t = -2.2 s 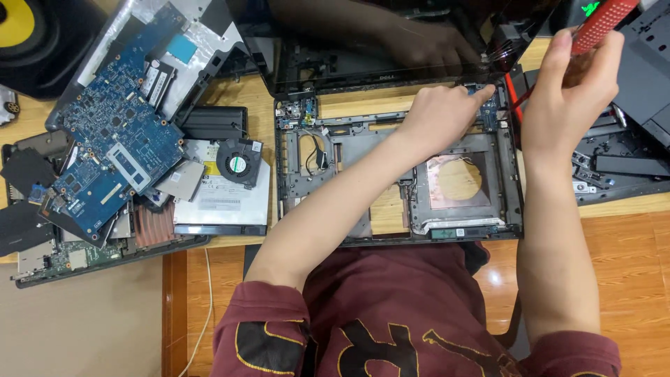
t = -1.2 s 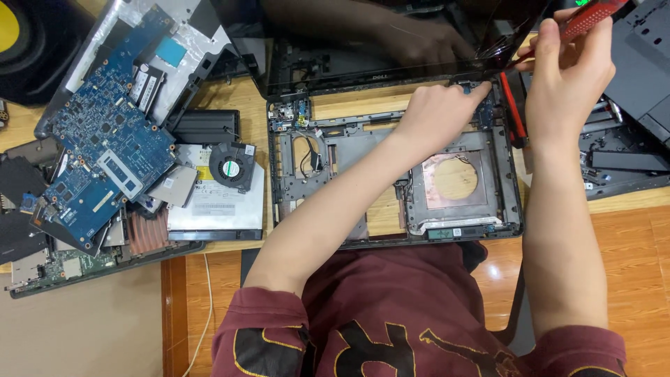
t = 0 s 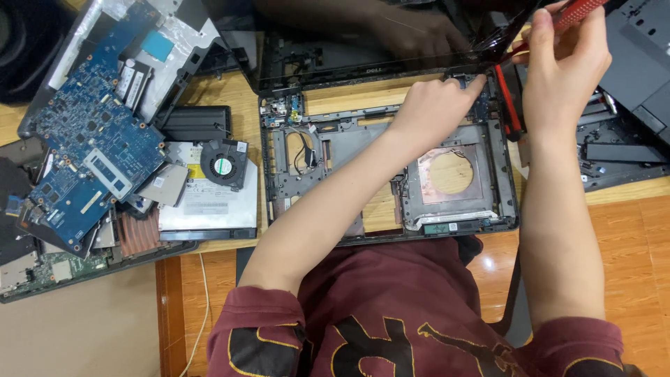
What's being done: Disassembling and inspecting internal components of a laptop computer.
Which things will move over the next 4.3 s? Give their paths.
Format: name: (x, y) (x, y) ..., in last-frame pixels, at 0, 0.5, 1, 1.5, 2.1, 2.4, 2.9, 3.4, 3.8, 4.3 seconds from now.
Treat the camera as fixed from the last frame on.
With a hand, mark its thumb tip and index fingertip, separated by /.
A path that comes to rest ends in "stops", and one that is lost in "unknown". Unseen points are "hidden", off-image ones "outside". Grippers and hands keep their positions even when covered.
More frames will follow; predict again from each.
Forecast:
red-handled screwdriver: (557, 21) (550, 33) (547, 33) (547, 34) (525, 54) (513, 58) (497, 75) (565, 71) (631, 96) (630, 153)
left hand: (456, 99)/(481, 71) (452, 101)/(474, 74) (452, 101)/(473, 76) (454, 100)/(472, 77) (473, 99)/(476, 78) (479, 93)/(475, 78) (473, 94)/(462, 88) (473, 91)/(466, 83) (452, 84)/(458, 73) (434, 117)/(439, 105)
right hand: (541, 16)/(547, 12) (537, 19)/(544, 16) (528, 24)/(537, 20) (531, 22)/(537, 27) (544, 22)/(546, 29) (535, 26)/(537, 31) (483, 86)/(494, 81) (542, 95)/(556, 87) (605, 123)/(609, 105) (613, 134)/(593, 120)

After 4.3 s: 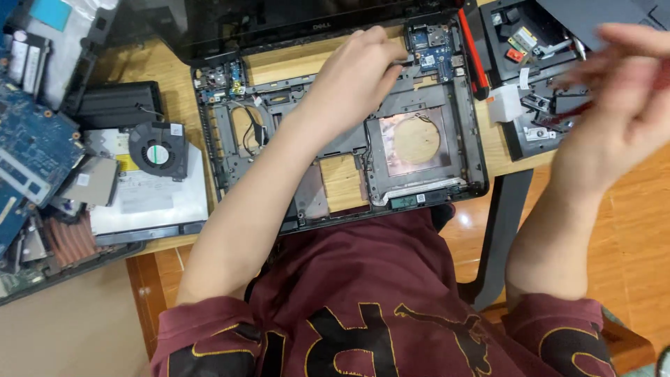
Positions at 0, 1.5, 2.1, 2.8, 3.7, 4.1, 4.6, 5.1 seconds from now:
red-handled screwdriver: (607, 96) (460, 136) (506, 101) (479, 113) (468, 79) (507, 85) (509, 97) (497, 101)
left hand: (397, 70)/(403, 54) (429, 68)/(421, 44) (431, 65)/(422, 41) (419, 48)/(410, 26) (409, 41)/(407, 18) (409, 45)/(408, 20) (405, 44)/(403, 34) (410, 56)/(418, 49)
right hand: (590, 75)/(569, 60) (445, 124)/(448, 102) (481, 86)/(486, 73) (457, 101)/(460, 91) (448, 73)/(452, 53) (482, 66)/(481, 54) (486, 78)/(482, 73) (471, 81)/(469, 80)

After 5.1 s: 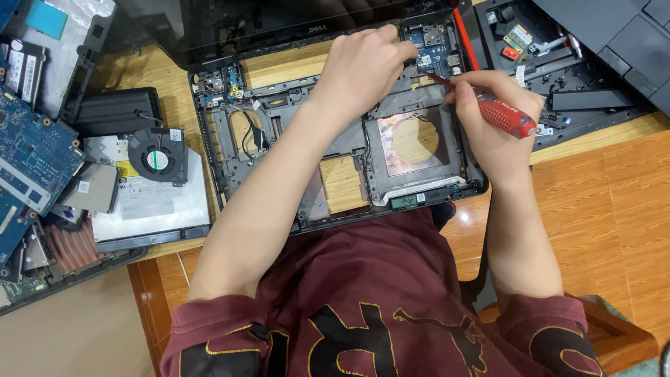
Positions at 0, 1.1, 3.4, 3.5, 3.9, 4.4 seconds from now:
red-handled screwdriver: (487, 106) (444, 132) (468, 147) (470, 147) (483, 139) (488, 145)
left hand: (400, 60)/(409, 54) (342, 147)/(339, 132) unknown
right hand: (461, 86)/(459, 85) (420, 117)/(422, 107) (448, 132)/(466, 118) (449, 131)/(466, 116) (464, 124)/(477, 113) (472, 121)/(482, 114)

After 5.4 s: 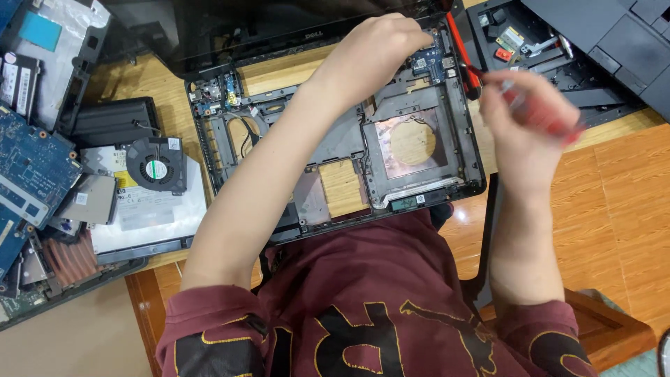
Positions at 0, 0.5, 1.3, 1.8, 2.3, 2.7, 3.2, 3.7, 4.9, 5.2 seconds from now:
red-handled screwdriver: (521, 102) (475, 32) (485, 28) (541, 20) (529, 28) (520, 10) (493, 24) (527, 31) (479, 80) (460, 85)
left hand: (408, 51)/(427, 40) (418, 71)/(419, 59) (411, 65)/(411, 61) (412, 68)/(413, 56) (413, 71)/(405, 67) (417, 77)/(410, 59) (417, 74)/(414, 52) (410, 68)/(408, 59) (396, 30)/(391, 25) (365, 66)/(360, 62)
right hand: (487, 92)/(491, 85) (440, 54)/(453, 50) (455, 23)/(464, 29) (522, 12)/(504, 46) (494, 27)/(487, 34) (500, 8)/(485, 31) (503, 0)/(488, 25) (495, 38)/(489, 47) (449, 73)/(448, 63) (436, 79)/(436, 64)

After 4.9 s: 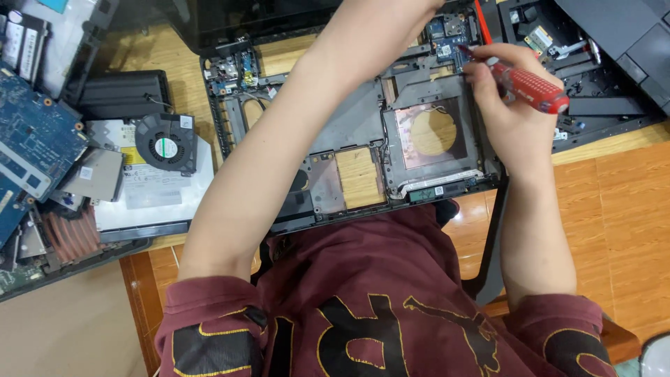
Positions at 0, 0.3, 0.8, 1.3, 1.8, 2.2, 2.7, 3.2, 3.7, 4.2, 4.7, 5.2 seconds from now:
red-handled screwdriver: (513, 80) (493, 83) (496, 89) (476, 93) outside (542, 17) (484, 92) (477, 97) (465, 131) (496, 142) (461, 156) (459, 156)
open, stripped Dell laptop: (348, 89) (348, 89) (348, 89) (348, 89) (348, 89) (348, 89) (348, 89) (350, 84) (346, 95) (345, 101) (346, 98) (343, 102)
left hand: (429, 19)/(423, 13) (390, 55)/(385, 52) (370, 60)/(369, 57) (344, 103)/(342, 93) (343, 115)/(342, 95) (337, 112)/(336, 99) (380, 65)/(383, 52) (408, 54)/(429, 27) (403, 82)/(424, 56) (400, 90)/(422, 68) (401, 88)/(416, 63) (396, 88)/(407, 68)
right hand: (481, 70)/(482, 59) (468, 75)/(471, 59) (467, 81)/(471, 71) (449, 80)/(458, 64) (345, 23)/(339, 11) (506, 10)/(498, 13) (461, 75)/(472, 64) (459, 89)/(468, 72) (441, 120)/(451, 103) (471, 125)/(485, 116) (444, 144)/(452, 122) (441, 144)/(448, 123)

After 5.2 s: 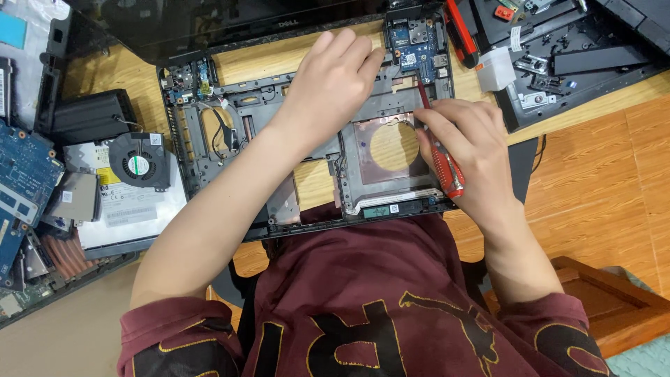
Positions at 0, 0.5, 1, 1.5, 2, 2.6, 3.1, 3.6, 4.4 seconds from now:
red-handled screwdriver: (438, 147) (444, 146) (442, 142) (445, 144) (451, 157) (482, 135) (546, 70) (537, 67) (484, 116)
left hand: (366, 74)/(375, 49) (372, 74)/(372, 63) (368, 75)/(372, 57) (369, 75)/(377, 50) (390, 66)/(393, 50) (410, 86)/(396, 67) (402, 83)/(394, 70) (400, 85)/(401, 59) (403, 93)/(404, 57)
right hand: (420, 133)/(420, 111) (427, 130)/(435, 115) (424, 128)/(428, 108) (423, 131)/(428, 117) (433, 140)/(436, 129) (461, 112)/(471, 105) (543, 44)/(501, 55) (523, 40)/(492, 55) (453, 92)/(458, 70)

